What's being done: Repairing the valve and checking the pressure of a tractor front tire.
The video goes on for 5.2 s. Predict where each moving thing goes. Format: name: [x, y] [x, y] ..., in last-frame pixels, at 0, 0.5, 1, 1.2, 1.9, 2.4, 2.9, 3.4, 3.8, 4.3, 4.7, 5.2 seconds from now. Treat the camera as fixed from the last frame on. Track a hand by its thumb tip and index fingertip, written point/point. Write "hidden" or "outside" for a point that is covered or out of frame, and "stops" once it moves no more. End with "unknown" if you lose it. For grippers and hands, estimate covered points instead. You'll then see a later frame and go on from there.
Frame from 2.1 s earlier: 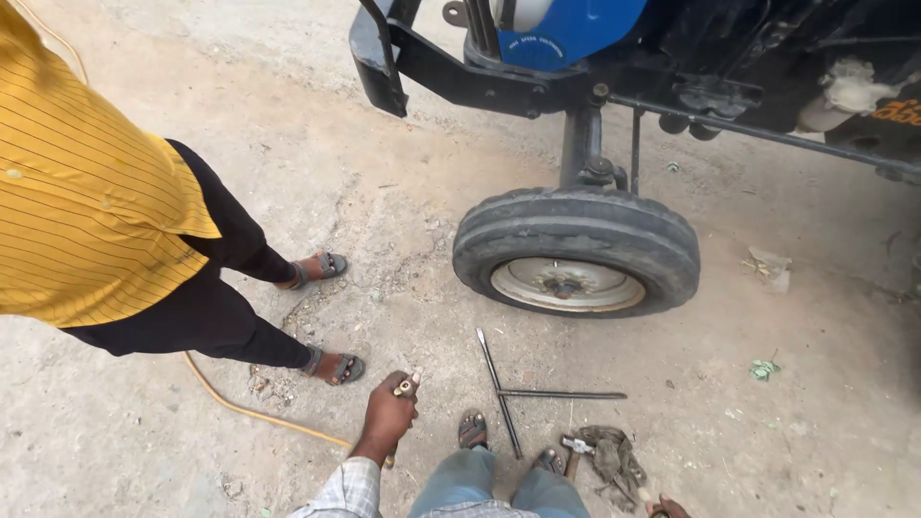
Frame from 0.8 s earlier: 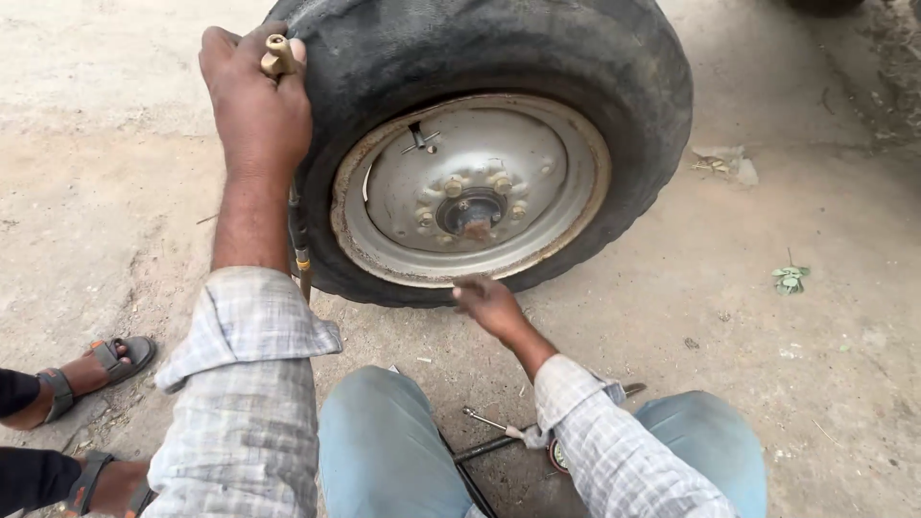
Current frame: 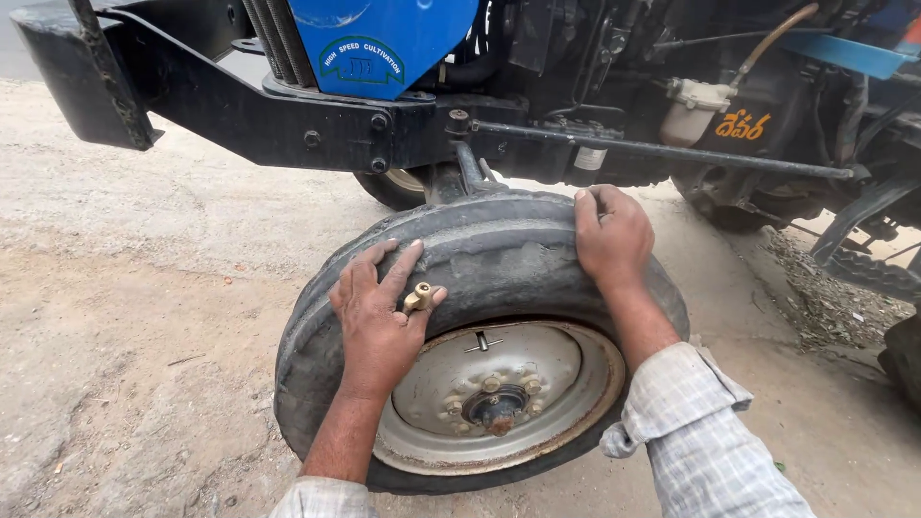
brass-tipped air chuck on yellow hose: [417, 299] [404, 294] [417, 317] [428, 313] [378, 299] [474, 419] outside outside stops
small cross-shaped metal valve tool: [484, 345] [484, 345] [484, 345] [484, 345] [484, 345] [484, 345] [484, 345] [467, 367] [452, 356] [454, 351] [450, 354] [459, 356]
tiny valve core: hidden hidden hidden hidden [557, 268] [524, 504] outside outside outside hidden hidden hidden
left hand: [445, 298]/[421, 246] [439, 295]/[412, 247] [419, 292]/[403, 258] [413, 283]/[401, 250] [418, 294]/[391, 250] [455, 377]/[464, 358] outside [491, 378]/[462, 373] [456, 370]/[443, 373] [452, 357]/[454, 367] [464, 353]/[450, 369] [477, 354]/[462, 370]
right hand: [582, 193]/[584, 197] [568, 202]/[574, 207] [501, 170]/[511, 170] [472, 173]/[478, 170] [569, 257]/[572, 257] [529, 491]/[529, 496] outside outside outside outside stops

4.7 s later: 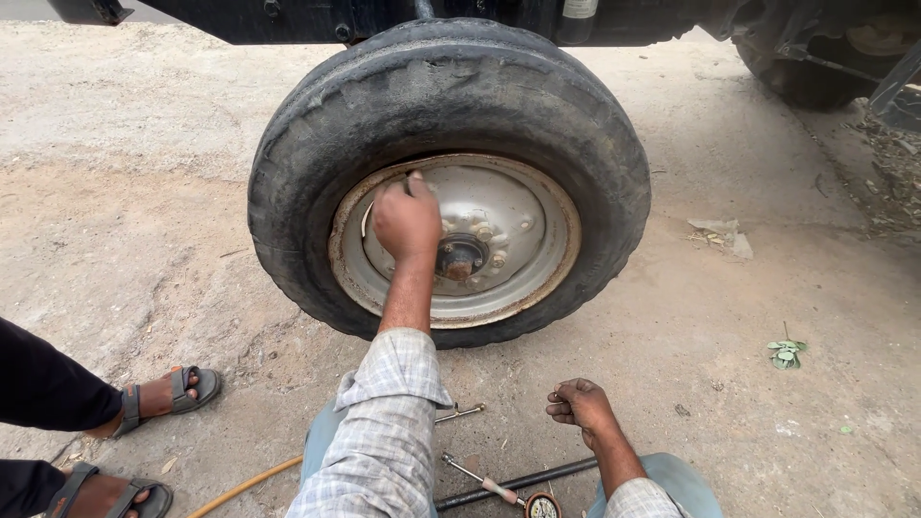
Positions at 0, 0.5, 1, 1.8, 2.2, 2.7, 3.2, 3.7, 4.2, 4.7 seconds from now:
small cross-shaped metal valve tool: [409, 186] [415, 185] [417, 184] [422, 187] [415, 182] [420, 191] [430, 189] [445, 188] [426, 187] [427, 185]
left hand: [412, 175]/[406, 196] [420, 172]/[414, 194] [426, 180]/[403, 188] [409, 192]/[422, 189] [412, 181]/[399, 187] [413, 187]/[406, 188] [414, 198]/[416, 192] [426, 186]/[436, 187] [422, 179]/[430, 200] [422, 182]/[401, 183]

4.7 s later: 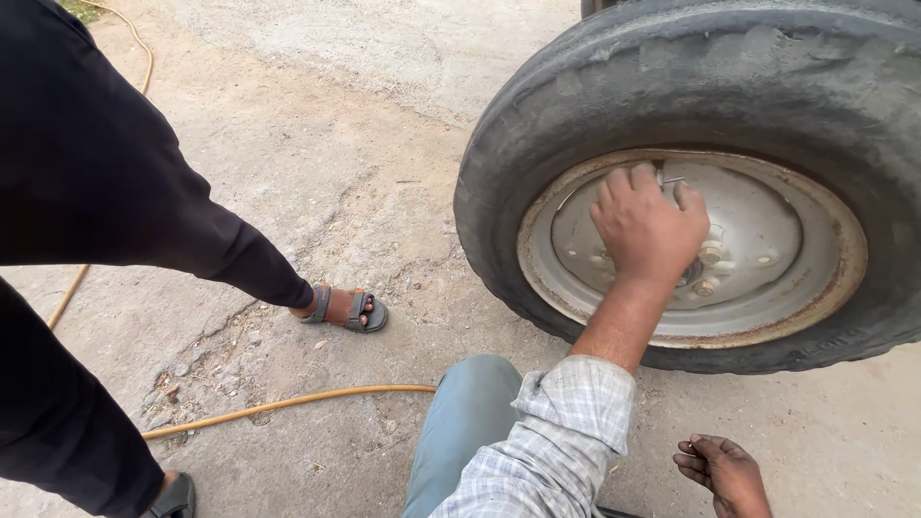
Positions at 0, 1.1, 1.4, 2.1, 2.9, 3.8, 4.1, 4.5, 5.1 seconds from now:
small cross-shaped metal valve tool: [665, 181] [684, 176] [627, 173] [650, 182] [635, 198] hidden hidden hidden hidden
tiny valve core: [686, 446] [648, 417] [664, 427] hidden hidden hidden hidden hidden [662, 268]
left hand: [677, 180]/[649, 174] [705, 185]/[660, 182] [645, 163]/[660, 188] [670, 190]/[642, 175] [640, 195]/[652, 194] [574, 433]/[572, 430] [566, 460]/[543, 454] [564, 454]/[557, 449] [605, 364]/[593, 348]
right hand: [701, 438]/[692, 442] [658, 411]/[651, 415] [677, 421]/[671, 422] [652, 409]/[645, 412] [629, 409]/[624, 410] [682, 404]/[679, 407] [686, 407]/[686, 411] [672, 397]/[668, 397] [668, 276]/[667, 272]

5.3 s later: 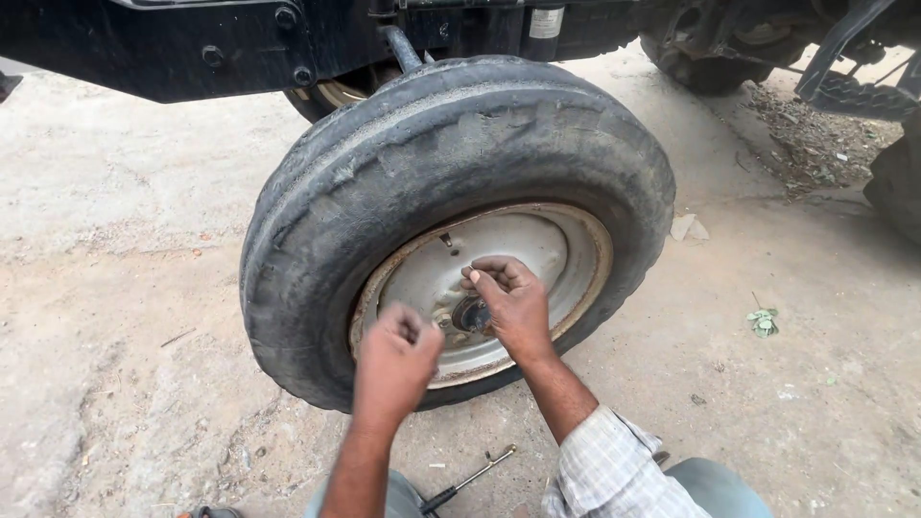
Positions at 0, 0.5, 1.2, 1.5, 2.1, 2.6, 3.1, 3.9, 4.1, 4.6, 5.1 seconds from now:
small cross-shaped metal valve tool: hidden hidden [371, 74] [420, 288] [462, 298] [459, 266] stops
tiny valve core: [466, 270] [448, 243] hidden hidden hidden hidden hidden hidden hidden hidden hidden
left hand: [436, 325]/[424, 342] [383, 60]/[372, 76] [363, 76]/[359, 83] [400, 273]/[411, 271] [445, 280]/[453, 289] [439, 248]/[452, 249] [436, 249]/[453, 249] [443, 255]/[458, 253] stops
right hand: [476, 274]/[475, 265] [454, 249]/[452, 243] [458, 280]/[468, 262] [474, 313]/[465, 299] [465, 312]/[465, 304] [467, 279]/[470, 285] [466, 269]/[463, 277] [470, 271]/[458, 290] [466, 274]/[461, 288] [471, 271]/[458, 294] [459, 276]/[459, 287]

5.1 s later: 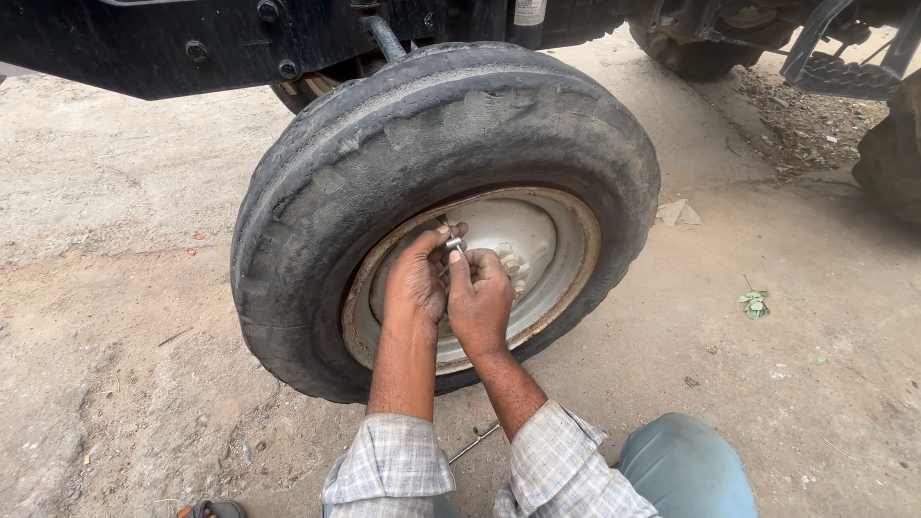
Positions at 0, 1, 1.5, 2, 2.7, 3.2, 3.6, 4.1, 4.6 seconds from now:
brass-tipped air chuck on yellow hose: [469, 448] [469, 448] [469, 448] [469, 448] [438, 469] [507, 384] [533, 327] [582, 336] [479, 381]
small cross-shaped metal valve tool: [453, 242] [457, 239] [452, 242] [469, 492] hidden hidden hidden hidden hidden
left hand: [442, 231]/[451, 228] [439, 219]/[453, 215] [435, 218]/[452, 224] [445, 277]/[458, 286] [445, 457]/[438, 455] [484, 395]/[501, 368] [545, 347]/[532, 349] [569, 306]/[583, 319] [471, 283]/[492, 309]
right hand: [456, 254]/[456, 265] [450, 243]/[465, 262] [465, 233]/[449, 246] [493, 471]/[461, 498] [563, 371]/[557, 378] [528, 413]/[525, 411] [570, 374]/[499, 368] [536, 428]/[501, 401] [496, 408]/[464, 452]

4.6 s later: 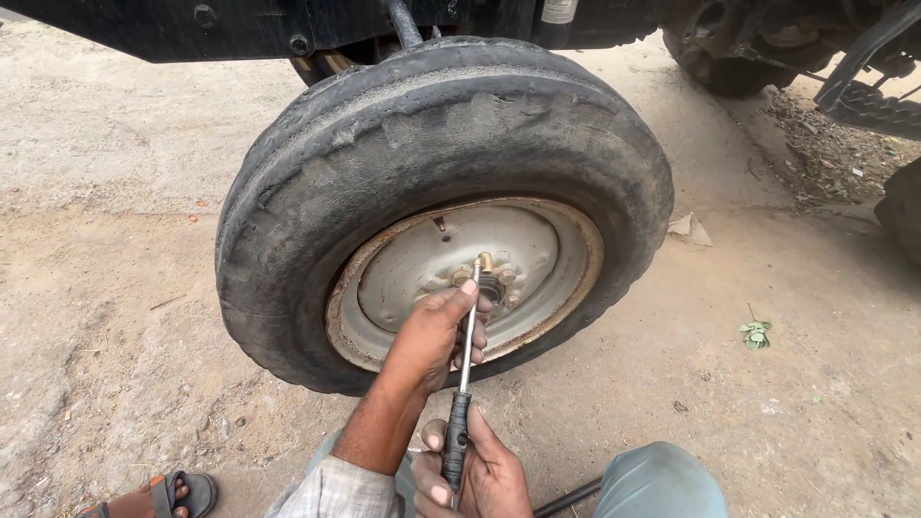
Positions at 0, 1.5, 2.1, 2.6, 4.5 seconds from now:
brass-tipped air chuck on yellow hose: [465, 381] [446, 359] [447, 362] [448, 362] [522, 432]
left hand: [468, 282]/[486, 311] [443, 218]/[417, 159] [449, 220]/[416, 163] [453, 216]/[420, 164] unknown
right hand: [479, 410]/[442, 451] [463, 384]/[437, 431] [466, 385]/[443, 432] [463, 383]/[447, 430] [709, 451]/[691, 444]

